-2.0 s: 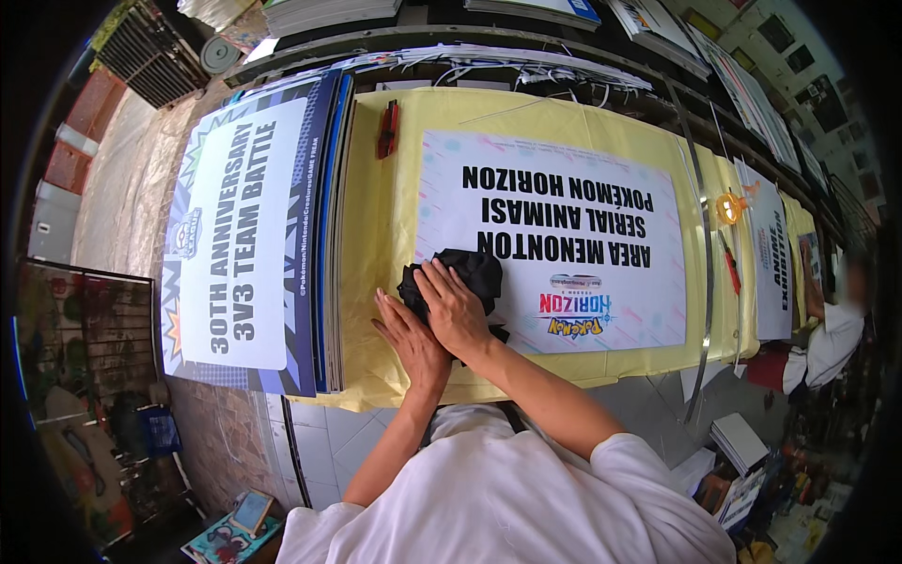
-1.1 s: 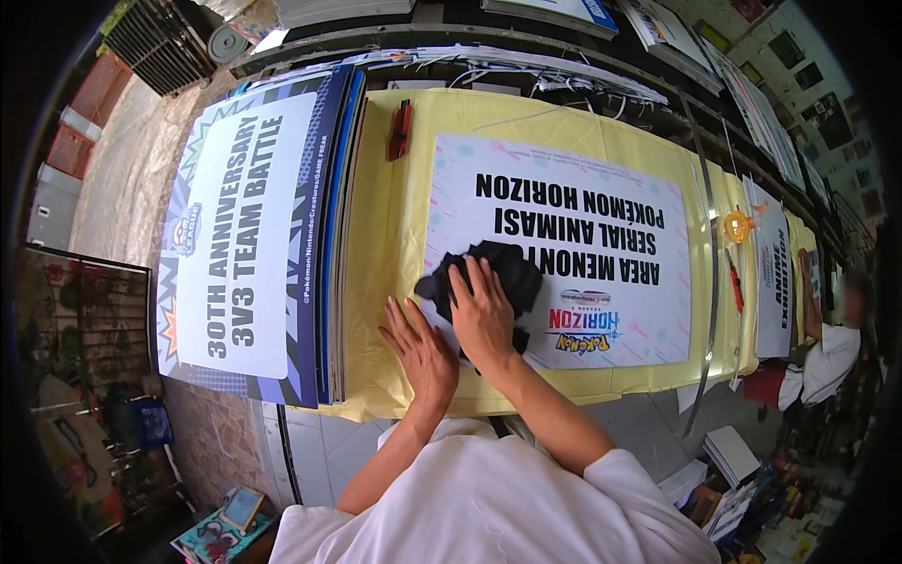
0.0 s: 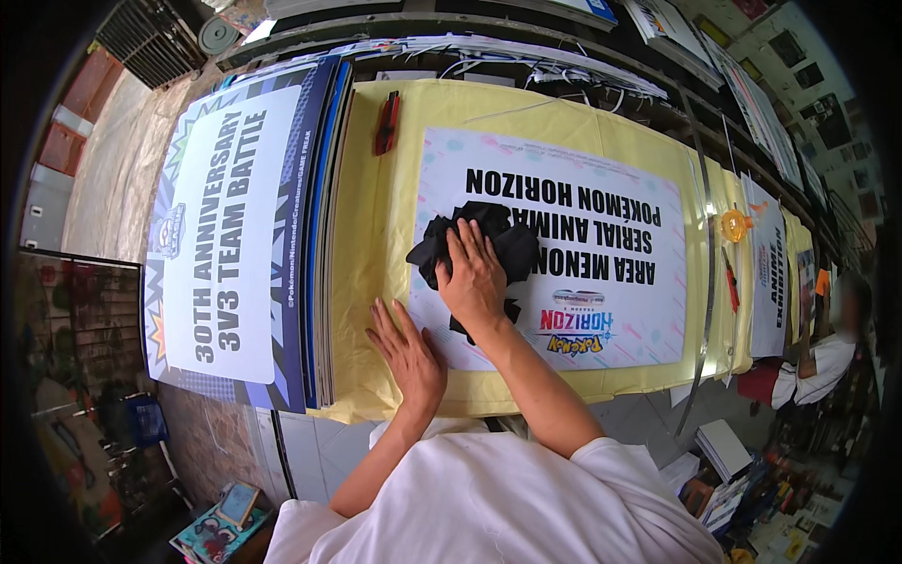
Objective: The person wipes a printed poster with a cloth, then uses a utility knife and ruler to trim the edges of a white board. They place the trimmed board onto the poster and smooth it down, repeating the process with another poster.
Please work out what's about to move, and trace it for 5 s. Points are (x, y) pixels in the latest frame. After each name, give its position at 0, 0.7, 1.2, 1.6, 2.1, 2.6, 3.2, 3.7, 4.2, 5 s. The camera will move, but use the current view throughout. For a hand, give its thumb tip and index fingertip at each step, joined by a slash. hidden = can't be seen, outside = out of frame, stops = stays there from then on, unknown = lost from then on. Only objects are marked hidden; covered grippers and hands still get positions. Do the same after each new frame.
black cloth: (476, 245) (542, 215) (525, 195) (508, 155) (505, 176) (477, 277) (452, 262) (437, 228) (478, 249) (557, 222)
right hand: (442, 263)/(453, 230) (517, 226)/(522, 198) (511, 220)/(502, 201) (509, 175)/(480, 150) (508, 199)/(474, 184) (450, 309)/(450, 270) (415, 277)/(421, 241) (409, 228)/(417, 202) (451, 267)/(460, 233) (538, 214)/(558, 202)

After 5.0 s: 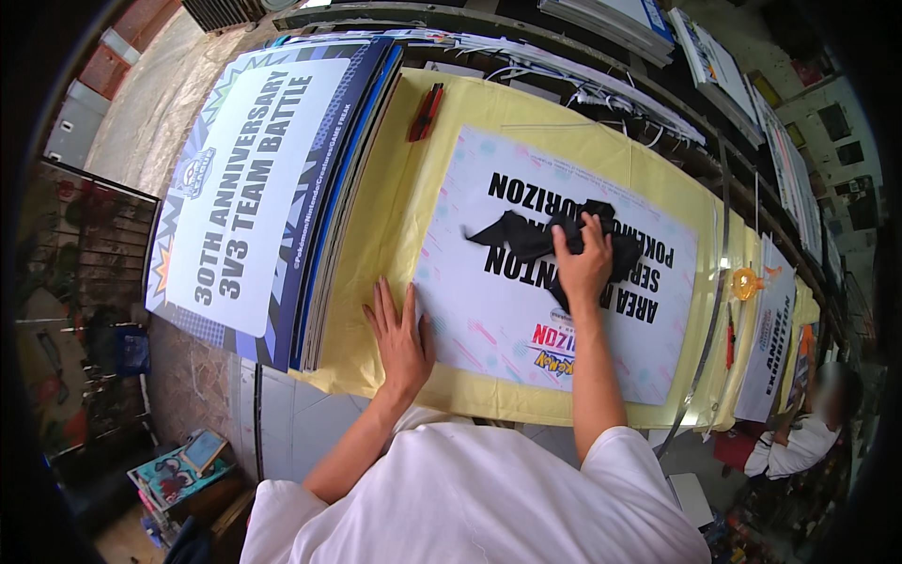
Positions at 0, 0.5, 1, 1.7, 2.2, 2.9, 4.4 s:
black cloth: (571, 243) (591, 263) (588, 260) (568, 247) (558, 240) (563, 216) (567, 203)
left hand: (423, 319)/(409, 284) (478, 245)/(439, 209) (472, 223)/(426, 179) (464, 217)/(441, 181) (462, 217)/(450, 184) (467, 216)/(442, 182) (480, 225)/(453, 157)
right hand: (554, 231)/(576, 224) (571, 261)/(586, 240) (555, 262)/(575, 238) (517, 226)/(536, 201) (477, 211)/(493, 175) (488, 193)/(493, 154) (494, 202)/(476, 176)

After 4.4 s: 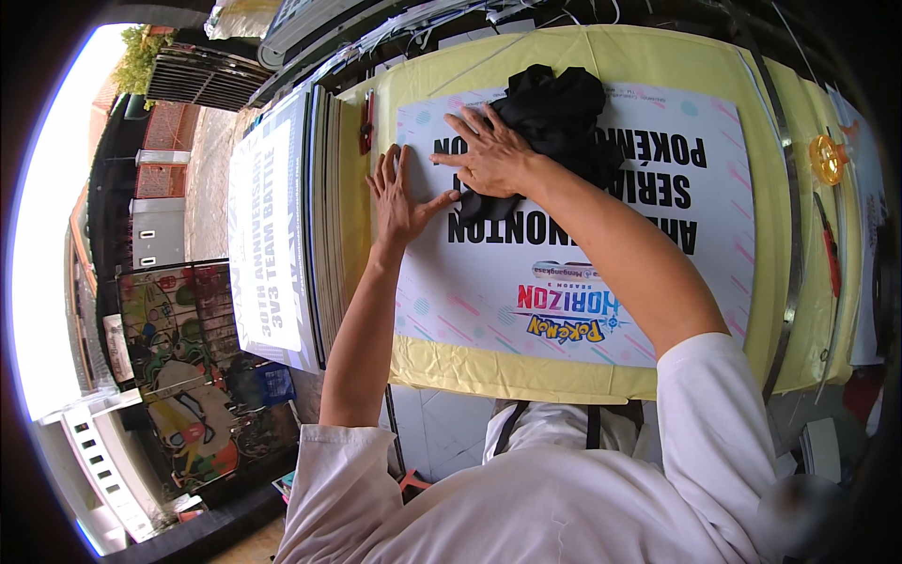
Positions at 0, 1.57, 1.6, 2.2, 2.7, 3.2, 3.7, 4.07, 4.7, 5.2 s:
black cloth: (550, 133) (555, 163) (556, 162) (553, 141) (556, 127) (544, 126) (531, 140) (536, 142) (563, 176) (554, 176)
left hand: (459, 197)/(407, 146) (390, 184)/(376, 150) (388, 185)/(372, 151) (393, 182)/(376, 149) (398, 183)/(388, 150) (397, 182)/(386, 150) (395, 183)/(385, 151) (395, 184)/(385, 152) (410, 181)/(417, 155) (421, 185)/(426, 154)
right hand: (461, 169)/(437, 152) (468, 215)/(441, 199) (469, 220)/(442, 205) (474, 188)/(445, 179) (478, 175)/(449, 172) (470, 182)/(441, 180) (456, 204)/(428, 198) (446, 191)/(424, 174) (451, 213)/(461, 159) (441, 201)/(459, 147)

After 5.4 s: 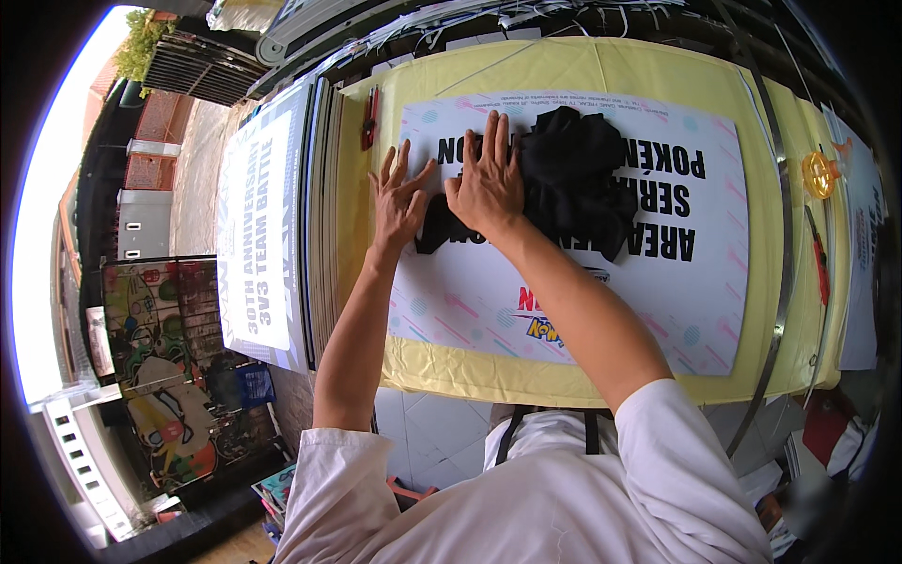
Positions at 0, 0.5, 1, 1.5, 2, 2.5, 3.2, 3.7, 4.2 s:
black cloth: (567, 180) (563, 142) (560, 143) (548, 146) (553, 141) (566, 144) (560, 159) (550, 157) (510, 160)
left hand: (422, 191)/(435, 162) (417, 204)/(419, 179) (421, 205)/(419, 177) (423, 205)/(419, 178) (421, 204)/(419, 177) (434, 199)/(422, 171) (414, 194)/(392, 173) stops
right hand: (450, 174)/(476, 129) (451, 165)/(438, 138) (456, 175)/(437, 156) (465, 209)/(440, 202) (460, 190)/(433, 178) (468, 181)/(459, 141) (451, 201)/(437, 166) (454, 216)/(432, 193) (426, 204)/(407, 182)

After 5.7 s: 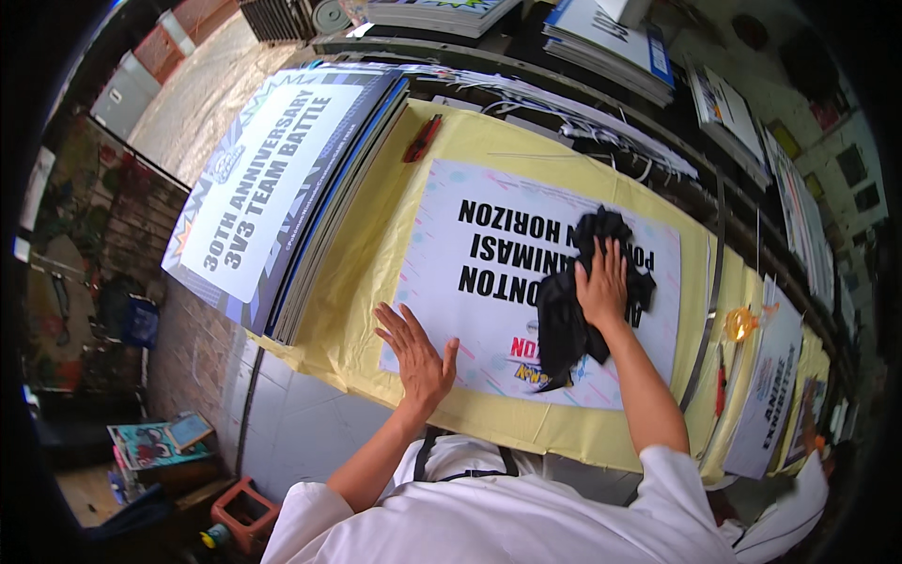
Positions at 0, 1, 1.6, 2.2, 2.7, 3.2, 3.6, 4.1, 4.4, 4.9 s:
black cloth: (592, 289) (448, 334) (643, 326) (644, 325) (650, 329) (659, 334) (650, 338) (642, 342) (597, 340) (600, 320)
Pokémon Horizon poster board: (547, 285) (536, 272) (525, 276) (402, 225) (266, 164) (280, 188) (266, 190) (267, 187) (274, 175) (274, 175)
left hand: (457, 338)/(398, 305) (400, 281)/(355, 264) (409, 278)/(369, 274) (164, 280)/(169, 301) (202, 270)/(206, 287) (244, 291)/(247, 314) (240, 285)/(239, 309) (226, 279)/(208, 293) (288, 280)/(248, 262) unknown
right hand: (577, 264)/(596, 238) (413, 349)/(425, 308) (646, 317)/(670, 310) (662, 319)/(678, 308) (669, 324)/(684, 322) (673, 331)/(688, 336) (663, 334)/(680, 338) (653, 334)/(670, 342) (585, 323)/(626, 320) (593, 303)/(624, 298)

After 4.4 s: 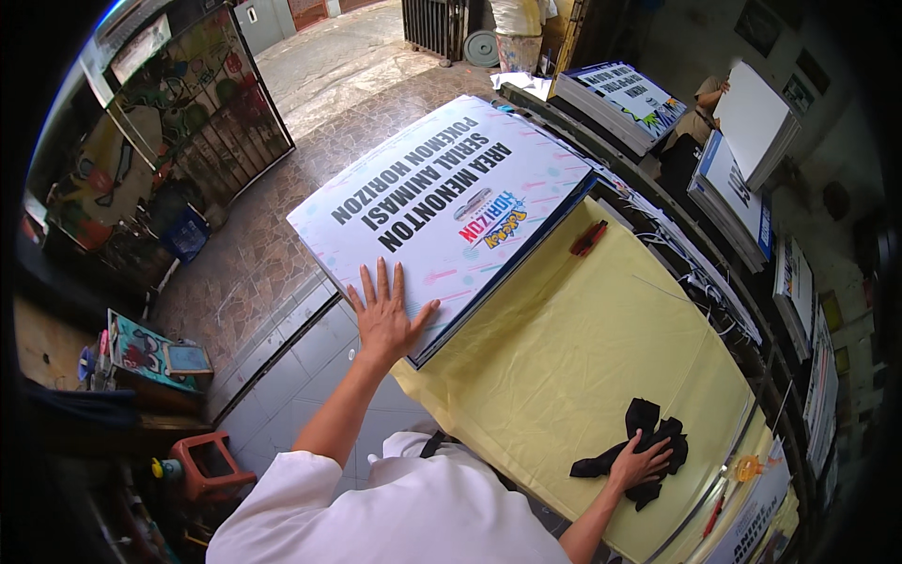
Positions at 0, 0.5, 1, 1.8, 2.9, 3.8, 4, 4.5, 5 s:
black cloth: (643, 448) (652, 433) (651, 434) (653, 446) (646, 430) (646, 430) (646, 430) hidden hidden
thin needle-like metal tool: hidden hidden hidden hidden hidden hidden (705, 345) (501, 121) (488, 121)
right hand: (640, 432)/(670, 440) (653, 418)/(676, 422) (651, 419)/(676, 421) (653, 435)/(676, 435) (674, 550)/(674, 554) (707, 524)/(712, 518) (702, 354)/(702, 346) (504, 128)/(506, 123) (492, 115)/(497, 117)

